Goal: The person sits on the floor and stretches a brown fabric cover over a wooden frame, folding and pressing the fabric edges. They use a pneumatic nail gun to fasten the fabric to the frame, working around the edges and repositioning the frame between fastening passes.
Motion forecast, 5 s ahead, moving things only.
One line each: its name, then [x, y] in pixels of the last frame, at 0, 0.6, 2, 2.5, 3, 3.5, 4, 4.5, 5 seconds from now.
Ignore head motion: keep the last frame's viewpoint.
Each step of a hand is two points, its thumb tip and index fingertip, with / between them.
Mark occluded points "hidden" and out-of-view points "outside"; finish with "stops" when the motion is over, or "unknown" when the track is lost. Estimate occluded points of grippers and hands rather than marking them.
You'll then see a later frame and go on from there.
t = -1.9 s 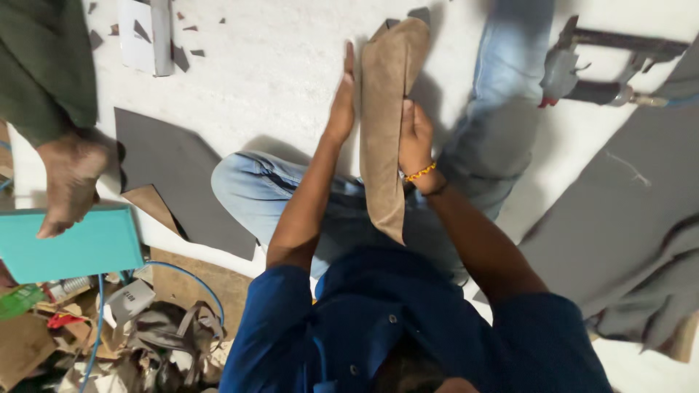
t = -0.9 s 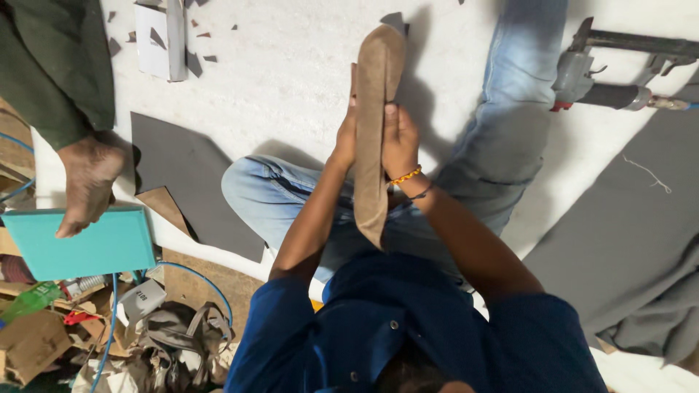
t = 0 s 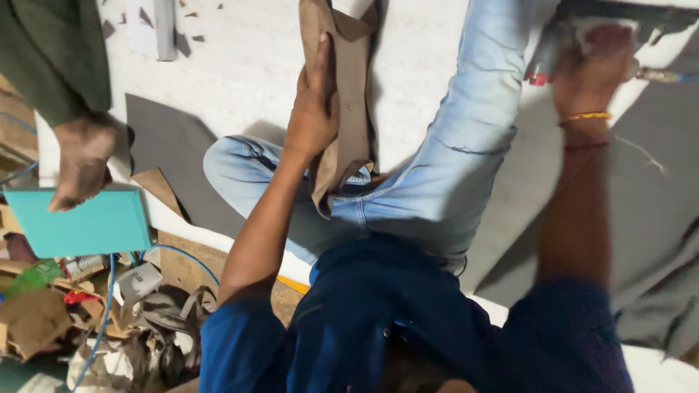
wooden frame with brown fabric cover: [342, 98] [334, 62] [238, 64] [270, 63] [292, 73] [287, 78] [294, 88] [289, 86] [272, 78]
grey and red pneumatic nail gun: [590, 46] [611, 17] [310, 40] [342, 44] [358, 32] stops
left hand: [332, 97]/[322, 33] [317, 59]/outside [241, 60]/outside [281, 64]/[244, 7] [314, 72]/[267, 4] outside outside outside [263, 11]/outside
right hand: [562, 48]/[573, 40] [590, 33]/[603, 31] [313, 56]/[306, 28] [328, 62]/[321, 48] outside outside outside/[302, 9] outside/[303, 9] outside/[285, 17]

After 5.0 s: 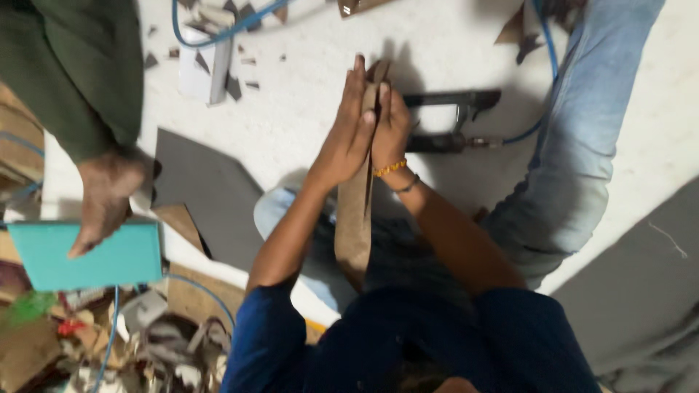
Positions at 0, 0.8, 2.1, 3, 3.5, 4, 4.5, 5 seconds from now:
grey and red pneumatic nail gun: [435, 121] [435, 121] [382, 86] [378, 99] [422, 124] [436, 124] stops
left hand: [372, 112]/[359, 64] [344, 117]/[335, 76] [321, 125]/[326, 94] [323, 118]/[303, 76] [362, 170]/[306, 119] [364, 167]/[335, 111] [372, 136]/[358, 95] [343, 157]/[347, 112]
right hand: [386, 87]/[370, 96] [357, 102]/[367, 102] [399, 110]/[401, 96] [403, 122]/[403, 105] [405, 153]/[403, 144] [376, 98]/[360, 103] [369, 104]/[355, 103] [369, 121]/[383, 125]

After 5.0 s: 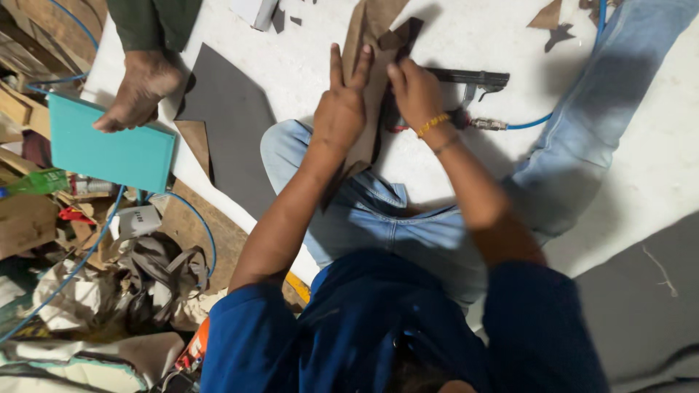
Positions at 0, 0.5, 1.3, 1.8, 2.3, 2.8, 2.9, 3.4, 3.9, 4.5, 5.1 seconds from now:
wooden frame with brown fabric cover: [364, 96] [357, 99] [350, 100] [348, 97] [356, 93] [378, 109] [379, 109] [379, 111] [373, 111] [369, 109] [349, 106]
grey and red pneumatic nail gun: [454, 96] [424, 90] [400, 65] [388, 66] [440, 84] [445, 88] stops
left hand: [352, 95]/[365, 45] [334, 89]/[354, 46] [328, 89]/[343, 59] [328, 92]/[343, 69] [354, 128]/[324, 67] [348, 118]/[364, 83] [348, 113]/[364, 78] [358, 107]/[361, 71] [346, 75]/[357, 50] [373, 133]/[368, 89] [340, 151]/[332, 100]
right hand: [383, 61]/[396, 73] [424, 115]/[433, 88] [405, 91]/[410, 79] [398, 90]/[402, 75] [431, 105]/[427, 93] [401, 102]/[383, 109] [399, 103]/[380, 103] [398, 105]/[385, 108] [387, 103]/[376, 103] [379, 118]/[373, 113] [400, 111]/[417, 98]

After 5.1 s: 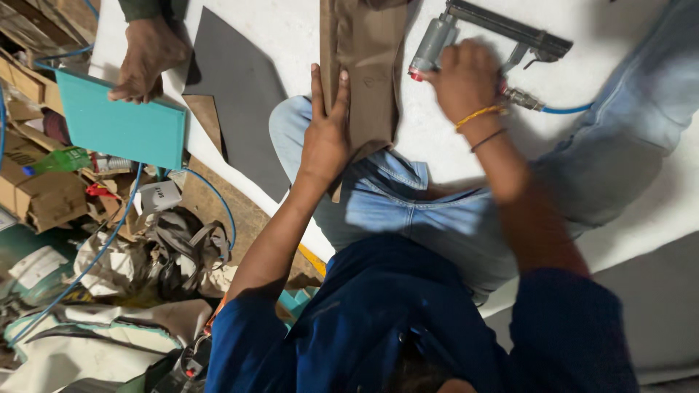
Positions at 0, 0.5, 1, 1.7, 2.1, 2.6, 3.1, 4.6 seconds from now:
wooden frame with brown fabric cover: [363, 76] [362, 80] [358, 76] [361, 77] [388, 47] [430, 54] [394, 64] [389, 67]
grey and red pneumatic nail gun: [481, 55] [429, 76] [406, 79] [419, 79] [489, 52] [493, 56] stops
left hand: [353, 129]/[343, 71] [339, 118]/[349, 75] [337, 116]/[347, 81] [340, 106]/[309, 52] [395, 73]/[360, 2] [437, 63]/[418, 14] [403, 92]/[382, 39] [419, 123]/[366, 72]
right hand: [422, 79]/[442, 63] [430, 103]/[444, 78] [413, 100]/[416, 85] [428, 98]/[435, 71] [453, 86]/[454, 70] [461, 81]/[443, 95] [407, 90]/[407, 82] [401, 84]/[410, 88]

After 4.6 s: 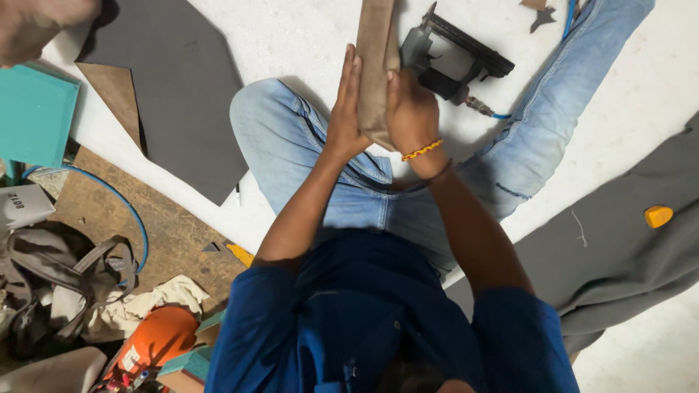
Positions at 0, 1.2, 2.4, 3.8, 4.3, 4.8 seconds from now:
wooden frame with brown fabric cover: [378, 57] [372, 42] [360, 20] [367, 22] [400, 8] [385, 20]
grey and red pneumatic nail gun: [446, 62] [446, 62] [415, 107] [433, 68] [449, 66] [449, 66]
left hand: [398, 115]/[360, 58] [361, 73]/[351, 25] [328, 88]/[319, 56] [347, 91]/[312, 54] [386, 108]/[360, 49] outside
right hand: [390, 74]/[393, 80] [360, 80]/[364, 66] [409, 130]/[411, 111] [424, 94]/[435, 73] [411, 29]/[387, 40] [395, 34]/[377, 35]

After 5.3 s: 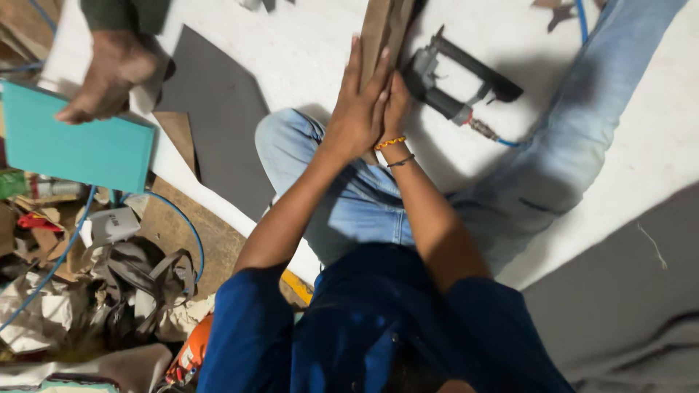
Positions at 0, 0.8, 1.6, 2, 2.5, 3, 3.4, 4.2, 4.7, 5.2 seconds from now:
wooden frame with brown fabric cover: [382, 60] [367, 62] [368, 65] [367, 62] [366, 66] [362, 55] [392, 38] [423, 58] [400, 152] [421, 122]
grey and red pneumatic nail gun: [453, 82] [452, 78] [405, 103] [427, 82] [403, 124] [460, 80] [462, 116] stops
left hand: [384, 92]/[383, 48] [358, 121]/[352, 67] [351, 114]/[356, 77] [342, 108]/[355, 75] [343, 120]/[318, 63] [350, 116]/[315, 80] [390, 125]/[364, 91] [425, 150]/[399, 101] [404, 104]/[395, 38] [374, 64]/[407, 76]
right hand: [387, 60]/[376, 59] [426, 85]/[431, 75] [401, 120]/[404, 103] [418, 100]/[421, 87] [390, 134]/[394, 120] [446, 103]/[443, 89] [381, 134]/[367, 130] [480, 43]/[473, 54] [488, 68]/[439, 49] [472, 88]/[440, 66]

